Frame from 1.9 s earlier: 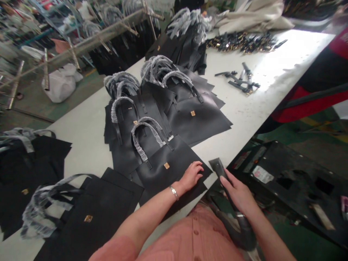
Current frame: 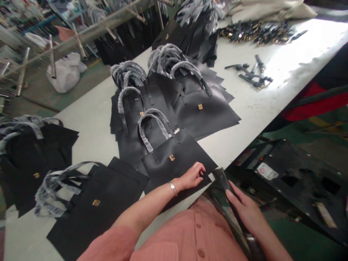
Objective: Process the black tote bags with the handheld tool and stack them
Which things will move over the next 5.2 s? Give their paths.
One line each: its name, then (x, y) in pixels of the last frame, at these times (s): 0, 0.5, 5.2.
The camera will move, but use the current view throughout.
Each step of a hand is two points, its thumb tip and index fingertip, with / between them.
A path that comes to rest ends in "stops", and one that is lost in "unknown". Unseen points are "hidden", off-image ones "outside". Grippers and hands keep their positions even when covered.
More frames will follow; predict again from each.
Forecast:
black handheld tool: (229, 194) (226, 203) (215, 159)
black tote bag with gold clasp: (176, 168) (176, 168) (193, 165)
left hand: (200, 179)/(204, 174) (199, 179)/(204, 173) (196, 176)/(196, 163)
right hand: (227, 191)/(226, 183) (226, 196)/(222, 188) (210, 158)/(213, 153)

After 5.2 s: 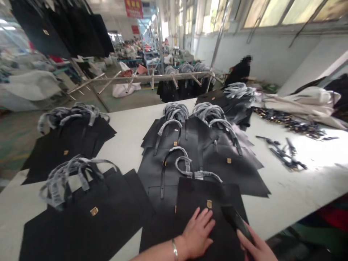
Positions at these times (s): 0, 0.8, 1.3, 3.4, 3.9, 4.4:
black handheld tool: (239, 227) (234, 207) (231, 205) hidden hidden (216, 218)
black tote bag with gold clasp: (211, 221) (208, 222) (211, 221) hidden hidden (119, 231)
black tote bag with gold clasp: (163, 223) (163, 223) (163, 223) hidden hidden (179, 229)
left hand: (213, 239)/(216, 220) (212, 246)/(215, 224) (216, 250)/(216, 225) unknown
right hand: (236, 224)/(235, 217) (228, 200)/(230, 196) (224, 201)/(226, 195) unknown

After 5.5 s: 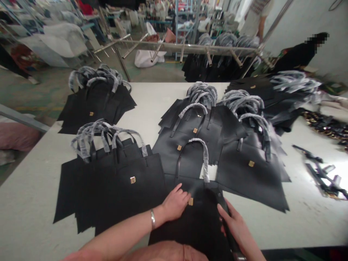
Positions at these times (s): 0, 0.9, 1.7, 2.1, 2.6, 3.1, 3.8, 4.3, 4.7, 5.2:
black handheld tool: (226, 216) (218, 205) (228, 216) (224, 203) (237, 205) outside outside (230, 227) (209, 203) (205, 189)
black tote bag with gold clasp: (189, 217) (190, 215) (186, 218) (186, 218) (189, 219) (204, 205) (205, 202) (216, 211) (221, 215) (218, 211)
left hand: (188, 204)/(192, 195) (205, 174)/(204, 175) (199, 178)/(198, 180) (200, 188)/(199, 182) (200, 186)/(199, 181) (208, 173)/(211, 169) (192, 212)/(198, 204) (205, 226)/(209, 214) (190, 214)/(194, 203) (191, 214)/(193, 202)
right hand: (218, 202)/(219, 197) (214, 201)/(216, 195) (223, 208)/(225, 202) (218, 193)/(218, 190) (231, 198)/(233, 189) outside (260, 247)/(258, 240) unknown

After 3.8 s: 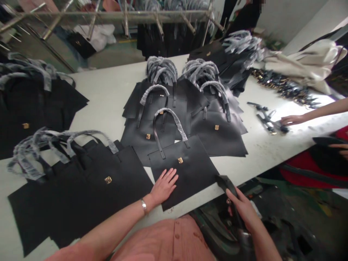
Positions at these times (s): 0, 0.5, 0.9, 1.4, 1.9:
black handheld tool: (233, 199) (204, 183) (185, 172) (179, 162) (166, 170)
black tote bag with gold clasp: (184, 173) (194, 176) (198, 178) (194, 175) (195, 174)
left hand: (175, 185)/(178, 177) (187, 191)/(188, 181) (173, 187)/(174, 177) (173, 187)/(174, 177) (174, 187)/(175, 181)

